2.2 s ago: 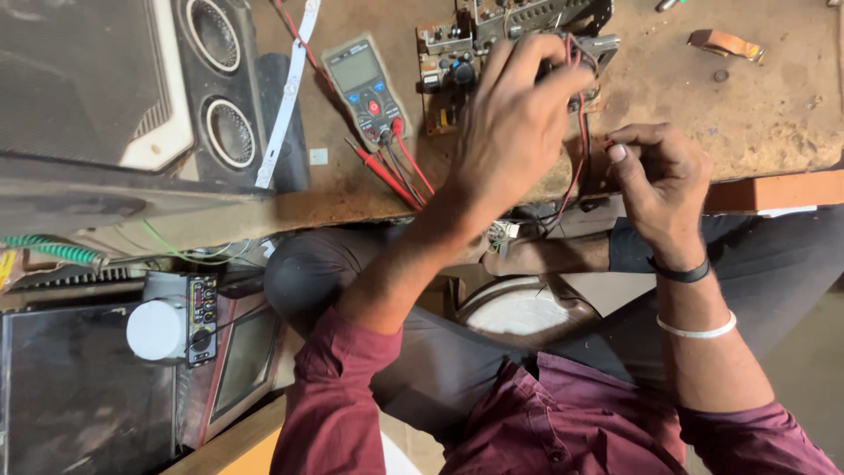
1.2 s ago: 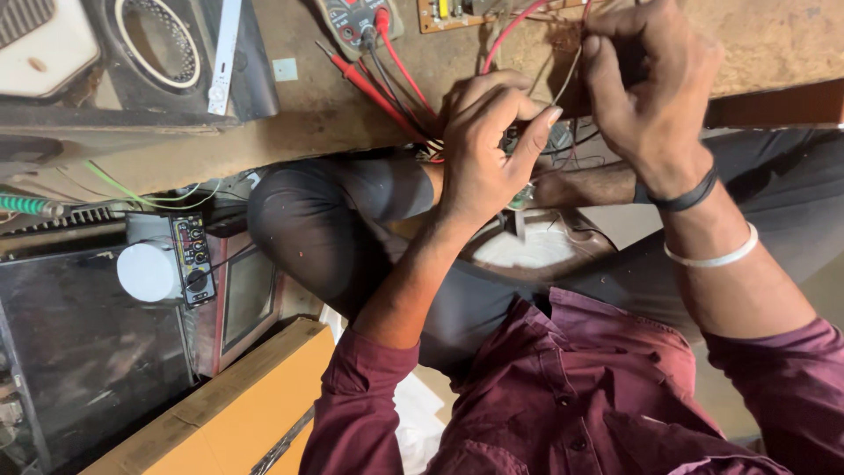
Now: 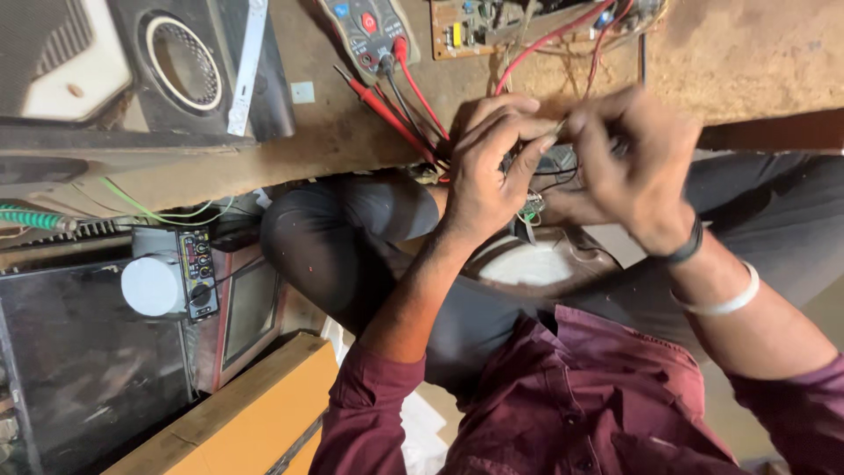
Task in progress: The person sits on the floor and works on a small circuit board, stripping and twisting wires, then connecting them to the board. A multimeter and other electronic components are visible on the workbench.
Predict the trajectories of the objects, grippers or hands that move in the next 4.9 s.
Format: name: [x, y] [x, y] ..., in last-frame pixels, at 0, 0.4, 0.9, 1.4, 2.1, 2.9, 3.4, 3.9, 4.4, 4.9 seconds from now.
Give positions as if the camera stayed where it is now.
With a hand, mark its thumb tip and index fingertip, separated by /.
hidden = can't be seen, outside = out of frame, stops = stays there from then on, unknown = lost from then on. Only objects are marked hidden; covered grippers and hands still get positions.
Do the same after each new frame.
small green circuit board: [530, 207] [526, 203] [529, 202] [522, 202] [513, 201] [500, 187] [496, 186] [504, 179] stops
thin beige wire: [559, 128] [565, 104] [561, 100] [554, 89] [552, 83] [544, 78] [561, 66] [557, 74] [545, 82] [550, 82]
left hand: [549, 130]/[541, 121] [543, 132]/[540, 120] [540, 130]/[541, 120] [524, 126]/[519, 117] [513, 125]/[534, 94] stops
right hand: [582, 108]/[592, 112] [565, 115]/[573, 117] [585, 92]/[591, 91] [548, 110]/[557, 108] [597, 62]/[583, 64] [523, 106]/[518, 99] [525, 113]/[537, 88] [531, 101]/[537, 96] [543, 97]/[548, 101] [534, 117]/[524, 108]

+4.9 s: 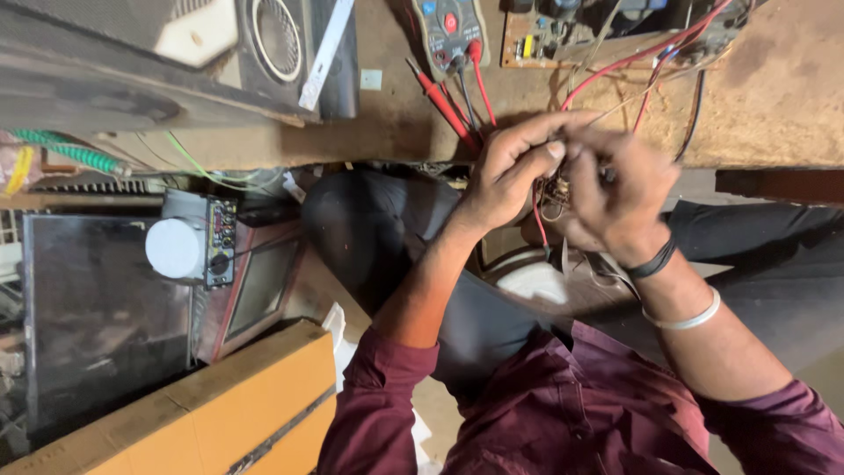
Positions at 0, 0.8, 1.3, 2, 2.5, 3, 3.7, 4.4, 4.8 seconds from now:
small green circuit board: [553, 191] [561, 193] [564, 194] [571, 192] [569, 193] [564, 189] [568, 195] [570, 187] [565, 182]
thin beige wire: [609, 112] [609, 114] [620, 117] [611, 126] [607, 139] [614, 120] [593, 150] [611, 118] [620, 125]
left hand: [560, 147]/[583, 119] [558, 154]/[589, 117] [579, 150]/[587, 139] [588, 164]/[573, 168] [587, 168]/[576, 168] [583, 162]/[572, 164] [583, 161]/[572, 161] [581, 153]/[553, 165] [604, 174]/[572, 176]
right hand: [588, 142]/[582, 132] [605, 131]/[606, 131] [692, 106]/[696, 84] [639, 131]/[635, 123] [617, 149]/[617, 139] [656, 123]/[650, 119] [627, 128]/[633, 127] [670, 101]/[673, 97] [677, 82]/[682, 81]

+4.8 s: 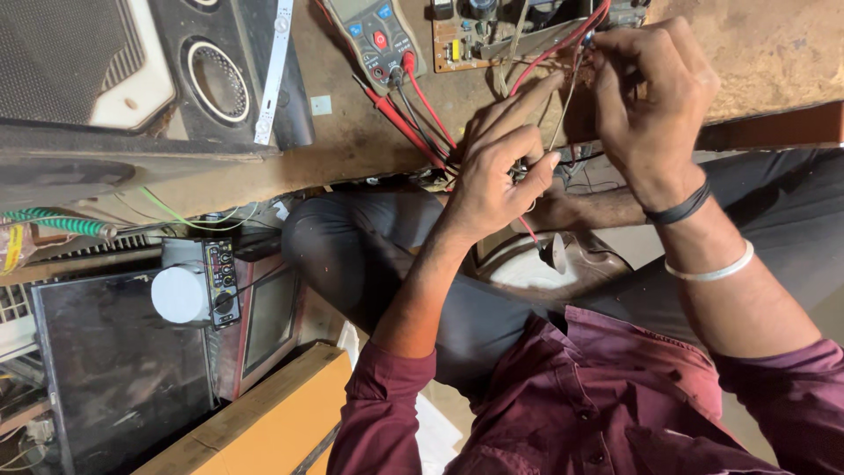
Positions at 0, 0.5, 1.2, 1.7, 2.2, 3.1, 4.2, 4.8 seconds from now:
small green circuit board: [522, 172] [527, 179] [526, 175] [524, 147] [516, 143] hidden hidden hidden
thin beige wire: [564, 108] [562, 145] [562, 122] [566, 118] [574, 89] hidden hidden hidden
thin red wire: [556, 81] [556, 81] [556, 81] [637, 60] [585, 49] [570, 64] [515, 105] [494, 112]
left hand: [558, 158]/[528, 164] [558, 173]/[539, 169] [559, 173]/[529, 177] [550, 147]/[524, 155] [550, 128]/[526, 126] [562, 115]/[558, 94] [556, 124]/[546, 114] [545, 128]/[527, 127]
right hand: [611, 57]/[614, 56] [579, 97]/[578, 81] [651, 113]/[653, 105] [699, 150]/[699, 132] [670, 156]/[657, 148] [607, 65]/[604, 48] [588, 82]/[583, 78] [576, 87]/[570, 78]

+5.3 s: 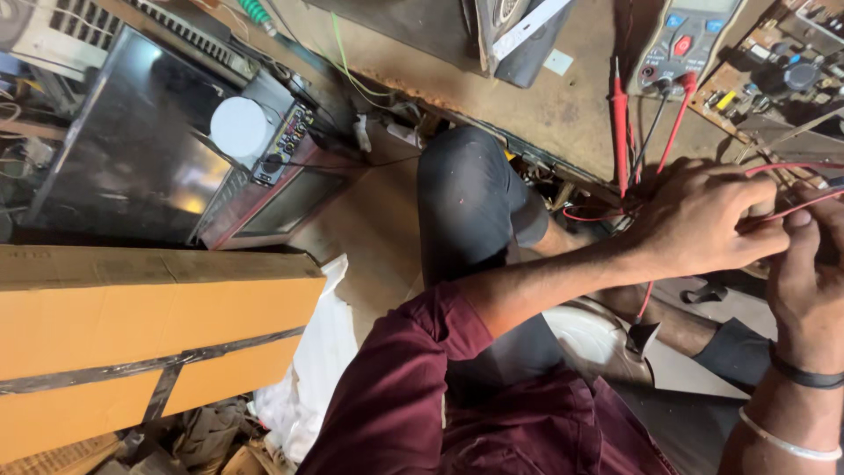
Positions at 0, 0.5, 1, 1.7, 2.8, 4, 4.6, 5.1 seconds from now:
thin beige wire: hidden hidden hidden hidden [839, 216] [732, 255] [716, 248] [783, 202]
thin red wire: [798, 207] [805, 227] [843, 200] outside outside [823, 204] stops
small metal blade: hidden hidden hidden hidden [797, 266] [743, 249] [724, 238] outside
left hand: [779, 230]/[742, 218] [787, 238]/[753, 227] [790, 233]/[767, 225] [823, 209]/[806, 214] [776, 255]/[762, 243] [714, 266]/[705, 262] [710, 253]/[703, 246] [701, 250]/[704, 236]
right hand: [806, 213]/[795, 204] [798, 231]/[786, 201] [813, 251]/[831, 212] outside [811, 276]/[816, 267] [758, 257]/[754, 244] [736, 250]/[740, 226] outside

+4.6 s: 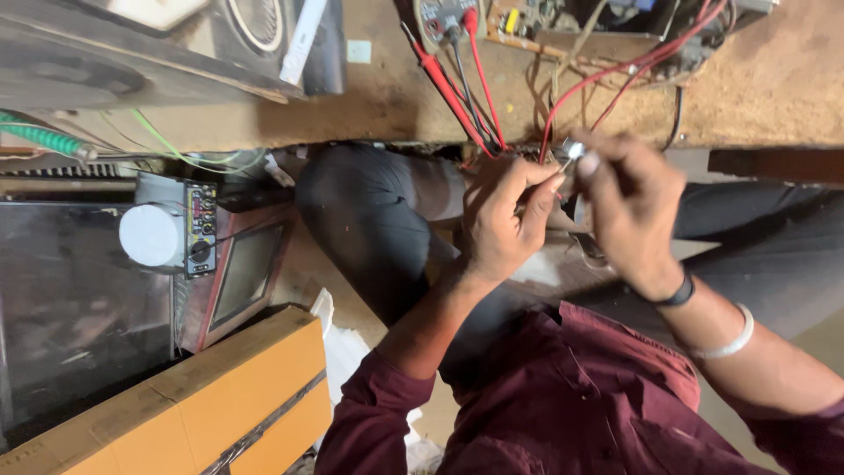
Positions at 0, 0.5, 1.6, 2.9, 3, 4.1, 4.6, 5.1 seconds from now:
thin beige wire: [566, 166] [594, 97] [617, 109] [612, 103] [611, 105] [656, 103] [631, 160] [644, 128]
small metal blade: [574, 150] [650, 33] [583, 158] [562, 147] [563, 153] [589, 160] [674, 112] [701, 112]
left hand: [557, 176]/[549, 173] [552, 176]/[552, 160] [582, 194]/[568, 189] [549, 187]/[529, 198] [548, 189]/[524, 200] [577, 206]/[563, 204] [569, 213]/[580, 195] [561, 195]/[552, 190]
right hand: [589, 156]/[580, 133] [652, 63]/[664, 40] [608, 144]/[600, 114] [572, 165]/[569, 141] [578, 160]/[575, 135] [591, 172]/[597, 152] [676, 122]/[686, 112] [579, 193]/[577, 179]

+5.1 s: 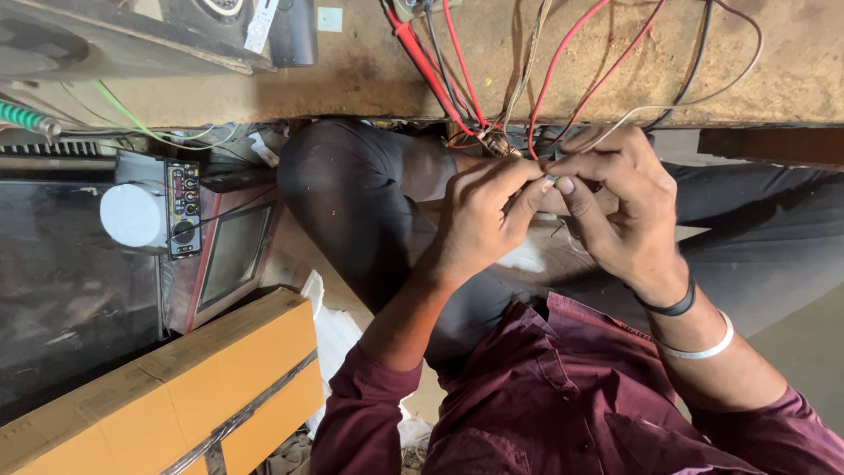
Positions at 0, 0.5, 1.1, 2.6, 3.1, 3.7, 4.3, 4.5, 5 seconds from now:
small green circuit board: [498, 142] [508, 166] [519, 194] [521, 165] [503, 165] [509, 157] [526, 175] stops
thin beige wire: [633, 112] [636, 139] [705, 103] [677, 150] [709, 178] [742, 156] [735, 156] [721, 135] [719, 152]
thin red wire: [608, 74] [608, 74] [608, 74] [617, 95] [605, 99] [572, 80] [616, 84] [621, 77] [619, 93]
small metal blade: [694, 94] [721, 94] [614, 142] [778, 105] [645, 197] [607, 271] hidden hidden hidden
left hand: [547, 184]/[538, 178] [561, 186]/[565, 157] [545, 177]/[559, 148] [529, 170]/[523, 114] [522, 159]/[518, 103] [504, 175]/[493, 92] [528, 188]/[511, 103] [540, 198]/[513, 110] [531, 198]/[520, 113]
right hand: [566, 181]/[563, 167] [722, 113]/[738, 108] [623, 143]/[642, 122] [783, 144]/[759, 136] [679, 168]/[684, 140] [657, 253]/[736, 221] [575, 179]/[561, 145] [575, 191]/[567, 165] [561, 218]/[555, 197]

